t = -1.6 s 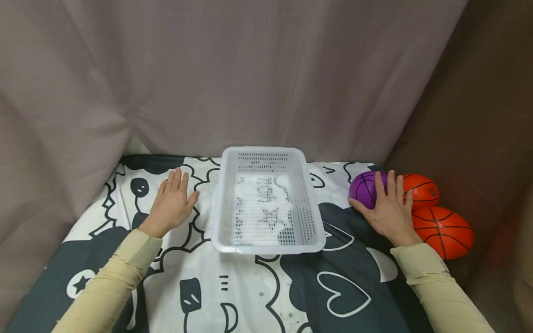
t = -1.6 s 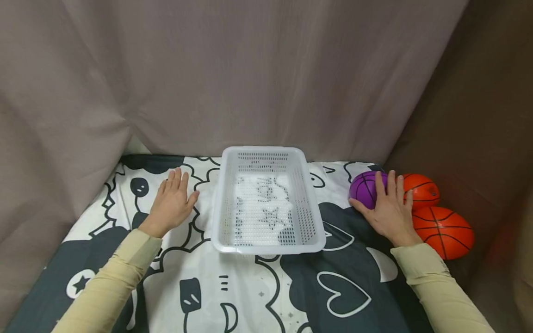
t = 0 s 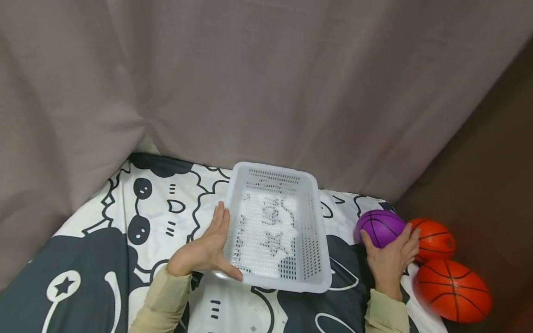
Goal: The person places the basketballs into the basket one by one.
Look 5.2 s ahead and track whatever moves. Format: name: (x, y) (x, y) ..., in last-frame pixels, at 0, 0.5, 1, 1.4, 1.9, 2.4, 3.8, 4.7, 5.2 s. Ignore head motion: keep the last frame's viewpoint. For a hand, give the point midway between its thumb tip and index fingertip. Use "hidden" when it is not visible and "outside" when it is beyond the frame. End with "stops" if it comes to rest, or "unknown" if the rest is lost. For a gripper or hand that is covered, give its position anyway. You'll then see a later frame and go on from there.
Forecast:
purple mini basketball: (381, 229) (380, 230) (384, 229) (380, 224) (368, 218) (345, 219) (306, 230) (294, 240) (291, 243)
right hand: (394, 226) (391, 230) (397, 227) (397, 222) (381, 217) (360, 221) (321, 234) (305, 240) (300, 242)

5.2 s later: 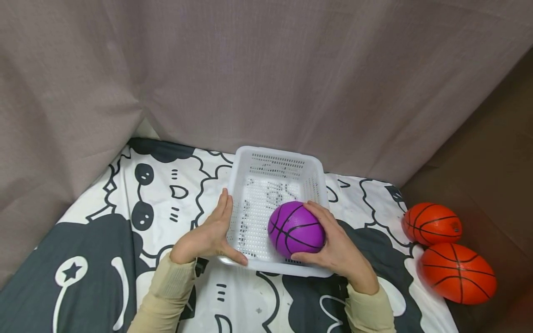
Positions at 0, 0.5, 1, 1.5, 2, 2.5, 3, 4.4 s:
right hand: (306, 229) (304, 231) (302, 232) (300, 233) (302, 230) (336, 214) (407, 205) (465, 246)

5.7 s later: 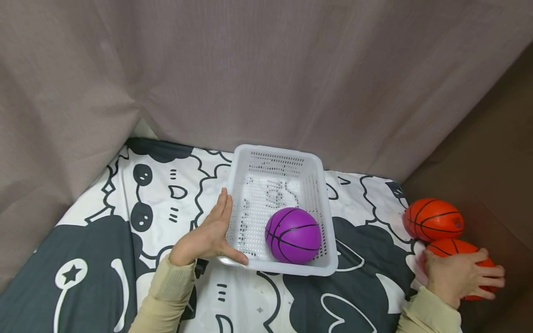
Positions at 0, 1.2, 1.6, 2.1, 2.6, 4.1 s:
orange mini basketball: (458, 266) (414, 234) (400, 209) (383, 197) (374, 194) (344, 182)
right hand: (466, 250) (429, 219) (415, 202) (399, 197) (395, 195) (358, 180)

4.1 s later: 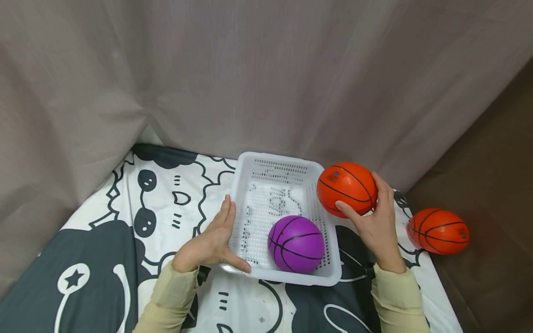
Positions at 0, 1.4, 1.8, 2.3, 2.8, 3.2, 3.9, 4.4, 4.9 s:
orange mini basketball: (347, 190) (305, 187) (300, 190) (295, 192) (290, 194) (293, 194) (275, 193) stops
right hand: (362, 188) (314, 187) (308, 187) (304, 185) (304, 188) (310, 189) (401, 185) (445, 203) (446, 211)

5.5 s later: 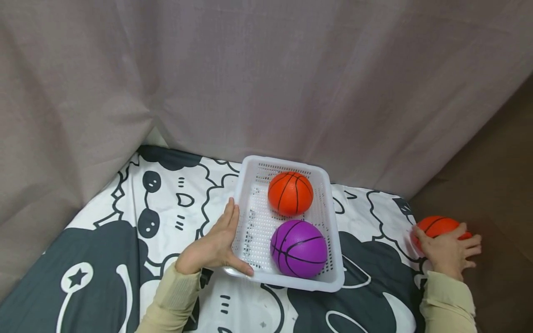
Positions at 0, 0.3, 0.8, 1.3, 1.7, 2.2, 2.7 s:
orange mini basketball: (442, 238) (442, 238) (437, 236) (406, 208) (377, 192) (348, 186) (335, 186)
right hand: (449, 226) (448, 228) (450, 226) (419, 201) (389, 186) (358, 182) (341, 185)

